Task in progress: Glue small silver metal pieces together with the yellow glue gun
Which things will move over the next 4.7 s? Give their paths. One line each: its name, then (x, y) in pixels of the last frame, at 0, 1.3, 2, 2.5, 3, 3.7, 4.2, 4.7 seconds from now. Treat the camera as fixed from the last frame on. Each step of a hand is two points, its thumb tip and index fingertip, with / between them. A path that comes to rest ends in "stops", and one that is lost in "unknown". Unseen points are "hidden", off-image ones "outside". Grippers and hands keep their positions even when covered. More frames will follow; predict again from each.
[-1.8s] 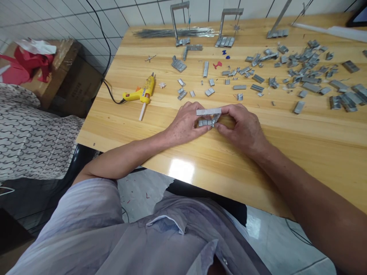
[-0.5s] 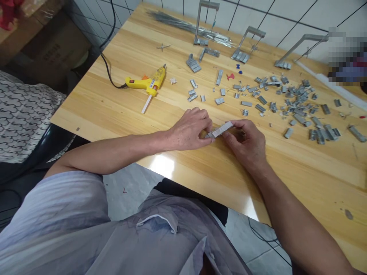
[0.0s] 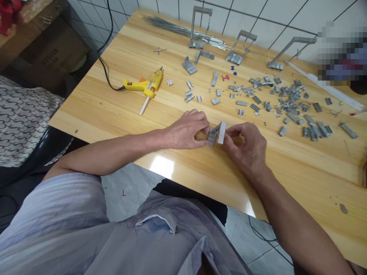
small silver staple-strip frame model: (217, 134) (220, 126) stops
left hand: (206, 141)/(204, 135) (203, 132)/(207, 125) (207, 133)/(206, 127) (207, 133)/(205, 127) (209, 135)/(204, 125) (291, 187)/(246, 185) (269, 177)/(238, 173) (262, 182)/(235, 180)
right hand: (223, 135)/(226, 134) (226, 135)/(219, 129) (236, 128)/(231, 129) (236, 122)/(239, 135) (277, 106)/(254, 119) outside/(309, 139) (356, 164)/(327, 162) outside

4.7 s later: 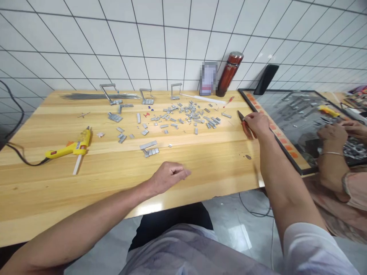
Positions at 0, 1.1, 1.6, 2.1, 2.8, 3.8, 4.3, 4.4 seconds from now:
left hand: (191, 171)/(179, 180) (190, 170)/(172, 175) (190, 170)/(172, 175) (191, 171)/(173, 177) (193, 173)/(176, 179) (196, 176)/(176, 180) stops

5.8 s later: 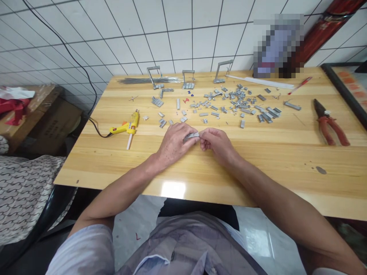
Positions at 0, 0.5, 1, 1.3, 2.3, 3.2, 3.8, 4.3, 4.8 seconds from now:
small cross-shaped wire piece: (133, 99) (133, 99) (133, 99) (133, 99) (133, 99) (133, 99) hidden hidden (130, 88)
left hand: (198, 137)/(196, 137) (198, 137)/(196, 135) (198, 136)/(197, 136) (198, 136)/(197, 136) (191, 128)/(188, 122) (184, 144)/(180, 144) (139, 108)/(142, 110) (134, 101)/(134, 101) (128, 94)/(129, 92)
right hand: (199, 136)/(202, 141) (199, 134)/(202, 140) (198, 134)/(202, 139) (196, 134)/(201, 140) (210, 126)/(211, 131) (211, 129)/(211, 133) (210, 132)/(210, 138) (212, 129)/(211, 135) (215, 126)/(213, 132)

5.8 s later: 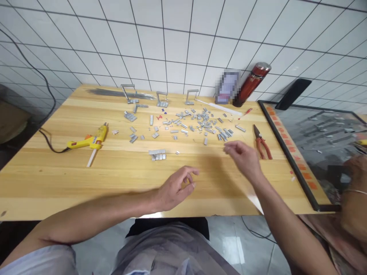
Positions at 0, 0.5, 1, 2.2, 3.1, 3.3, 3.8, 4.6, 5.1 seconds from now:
small cross-shaped wire piece: (205, 114) (243, 118) hidden hidden (245, 119) stops
left hand: (195, 183)/(198, 174) (199, 190)/(199, 194) (199, 193)/(200, 195) (154, 159)/(152, 160) (117, 97)/(118, 95) (113, 103)/(114, 93) (107, 92)/(106, 86) (190, 215)/(187, 207) (152, 164)/(150, 154)
right hand: (224, 148)/(224, 147) (248, 119)/(249, 120) (240, 110)/(237, 117) (203, 140)/(201, 138) (201, 139)/(200, 139) (200, 139)/(199, 140) (199, 142)/(198, 142) (215, 152)/(211, 160) (215, 157)/(216, 167)

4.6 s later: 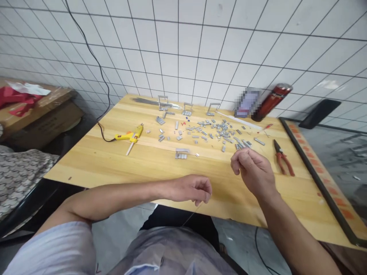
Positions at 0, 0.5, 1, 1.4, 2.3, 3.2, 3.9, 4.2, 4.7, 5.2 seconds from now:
small silver staple-strip frame model: (182, 154) (182, 154) (184, 146) (186, 139) stops
red-handled pliers: (281, 157) (281, 157) (281, 157) (281, 157) (281, 157) (284, 143) (215, 151) (216, 152) (208, 154) (207, 156)
long thin metal wire: hidden (223, 191) (220, 189) (221, 188) (193, 173) (182, 178) (181, 174) (184, 172) (184, 179) (183, 181)
left hand: (211, 204)/(208, 199) (175, 161)/(175, 153) (180, 150)/(176, 150) (181, 143)/(179, 144) (217, 162)/(216, 169) (210, 154)/(210, 163) (203, 139)/(204, 148) (207, 143)/(205, 145) (209, 150)/(208, 153) (208, 152)/(205, 158)
right hand: (238, 152)/(233, 160) (235, 162)/(234, 172) (228, 164)/(228, 174) (228, 165)/(228, 174) (223, 151)/(220, 153) (289, 146)/(275, 144) (213, 163)/(208, 161) (212, 162)/(212, 157) (208, 158)/(210, 153) (208, 156)/(208, 161)

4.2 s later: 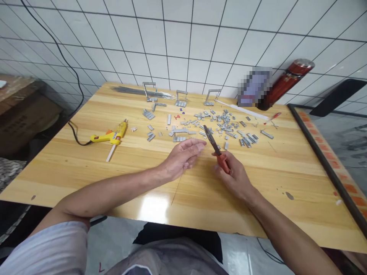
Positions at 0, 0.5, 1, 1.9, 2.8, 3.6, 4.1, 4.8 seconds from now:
red-handled pliers: (218, 153) (209, 157) (207, 161) (212, 174) (213, 175) (218, 162) (216, 152) (209, 158)
long thin metal wire: (178, 185) (178, 193) (178, 196) (177, 197) (177, 197) (176, 199) (177, 183) (182, 184)
left hand: (207, 145)/(205, 146) (211, 154)/(209, 155) (209, 156)/(205, 161) (210, 161)/(205, 167) (210, 161)/(205, 167) (208, 152)/(206, 158) (196, 135)/(198, 136) (207, 142)/(207, 143)
right hand: (214, 165)/(213, 158) (208, 162)/(211, 154) (209, 160)/(209, 166) (266, 147)/(266, 145) (265, 146)/(263, 144) (222, 169)/(217, 163) (213, 168)/(205, 168) (212, 178)/(201, 167)

